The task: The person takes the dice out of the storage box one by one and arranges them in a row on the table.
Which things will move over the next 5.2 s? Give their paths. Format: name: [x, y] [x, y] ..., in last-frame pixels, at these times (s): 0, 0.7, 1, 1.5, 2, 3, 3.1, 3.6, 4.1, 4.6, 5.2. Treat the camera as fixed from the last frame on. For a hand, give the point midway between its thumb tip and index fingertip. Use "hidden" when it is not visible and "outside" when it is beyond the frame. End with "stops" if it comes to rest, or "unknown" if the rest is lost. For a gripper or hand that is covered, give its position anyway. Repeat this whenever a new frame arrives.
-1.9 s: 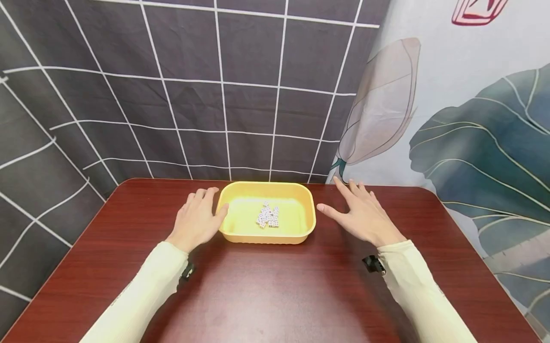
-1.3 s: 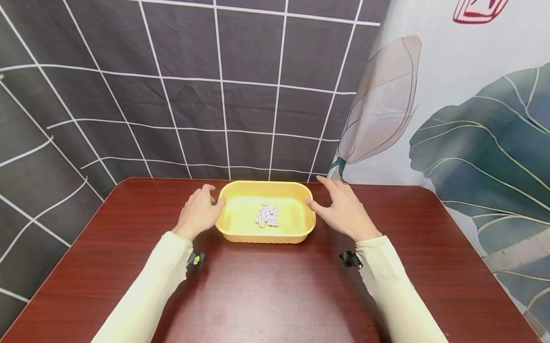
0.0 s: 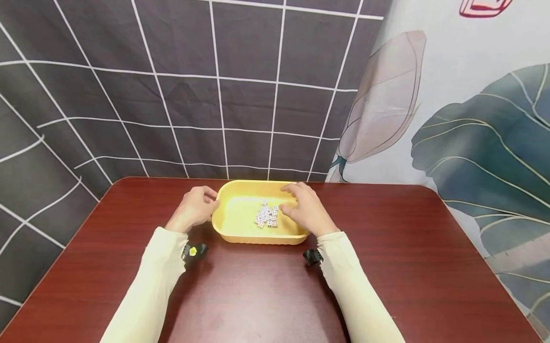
small white die: [275, 210] [275, 210] [275, 210] [278, 210] [279, 209] [288, 202] [291, 201] [308, 197] [325, 196] [327, 202] [327, 210]
right hand: [284, 199] [281, 205] [282, 207] [284, 212] [285, 210] [293, 206] [296, 205] [313, 201] [330, 200] [333, 206] [333, 213]

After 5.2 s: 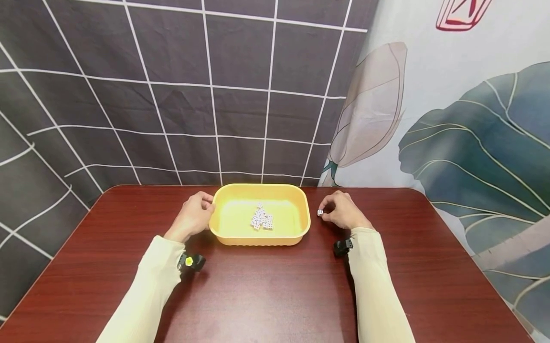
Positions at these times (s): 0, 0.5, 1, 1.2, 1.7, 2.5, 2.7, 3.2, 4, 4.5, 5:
small white die: hidden hidden hidden hidden hidden [270, 218] [270, 218] [270, 218] [270, 219] [269, 215] [276, 208]
right hand: [325, 215] [324, 216] [321, 208] [318, 204] [303, 202] [280, 211] [278, 213] [277, 219] [275, 223] [274, 219] [281, 213]

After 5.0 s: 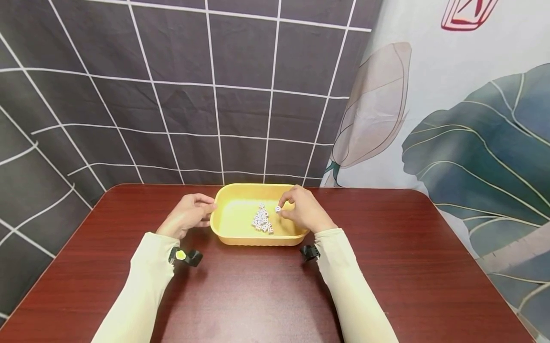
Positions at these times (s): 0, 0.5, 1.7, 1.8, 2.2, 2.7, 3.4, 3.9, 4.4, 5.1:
small white die: [278, 209] [288, 204] [320, 198] [321, 200] [328, 204] [328, 212] stops
right hand: [283, 213] [293, 208] [326, 202] [328, 203] [333, 207] [336, 215] [332, 218] [332, 211] [325, 204] [308, 203]

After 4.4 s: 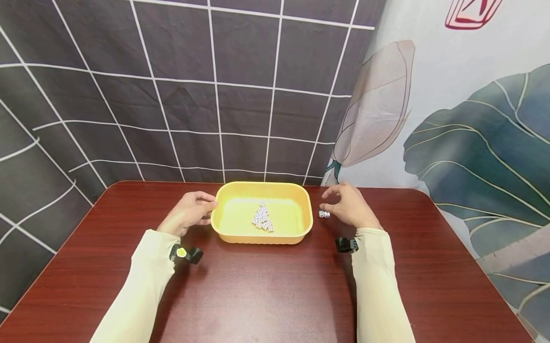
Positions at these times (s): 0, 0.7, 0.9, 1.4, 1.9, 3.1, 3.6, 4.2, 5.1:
small white die: hidden hidden [271, 228] [271, 228] [271, 228] [274, 221] [274, 217] [281, 211] [296, 202]
right hand: [326, 203] [308, 202] [301, 206] [285, 215] [277, 226] [280, 228] [279, 221] [285, 215] [301, 206]

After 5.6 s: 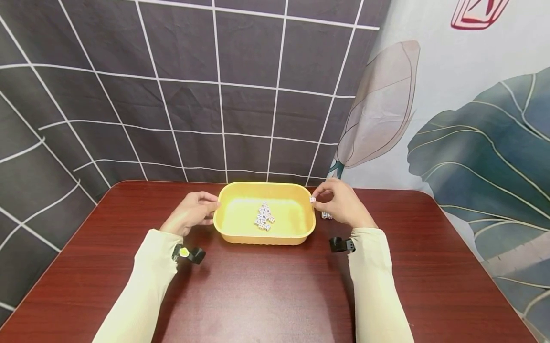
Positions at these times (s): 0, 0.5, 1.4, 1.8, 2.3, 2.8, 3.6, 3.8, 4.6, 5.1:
small white die: [313, 199] [328, 200] [337, 210] [336, 214] stops
right hand: [317, 202] [332, 204] [342, 212] [341, 217] [339, 218] [339, 214] [328, 201] [322, 200] [298, 205] [286, 209]

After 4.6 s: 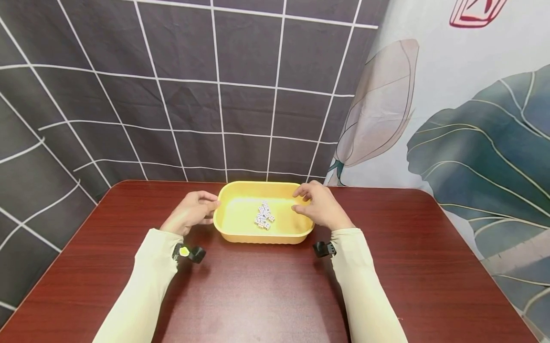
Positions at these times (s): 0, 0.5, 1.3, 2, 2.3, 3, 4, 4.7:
small white die: [272, 218] [272, 218] [272, 218] [272, 216] [273, 215] [281, 209] [303, 201] [317, 198]
right hand: [297, 204] [285, 209] [277, 222] [278, 222] [277, 221] [285, 214] [310, 206] [324, 203]

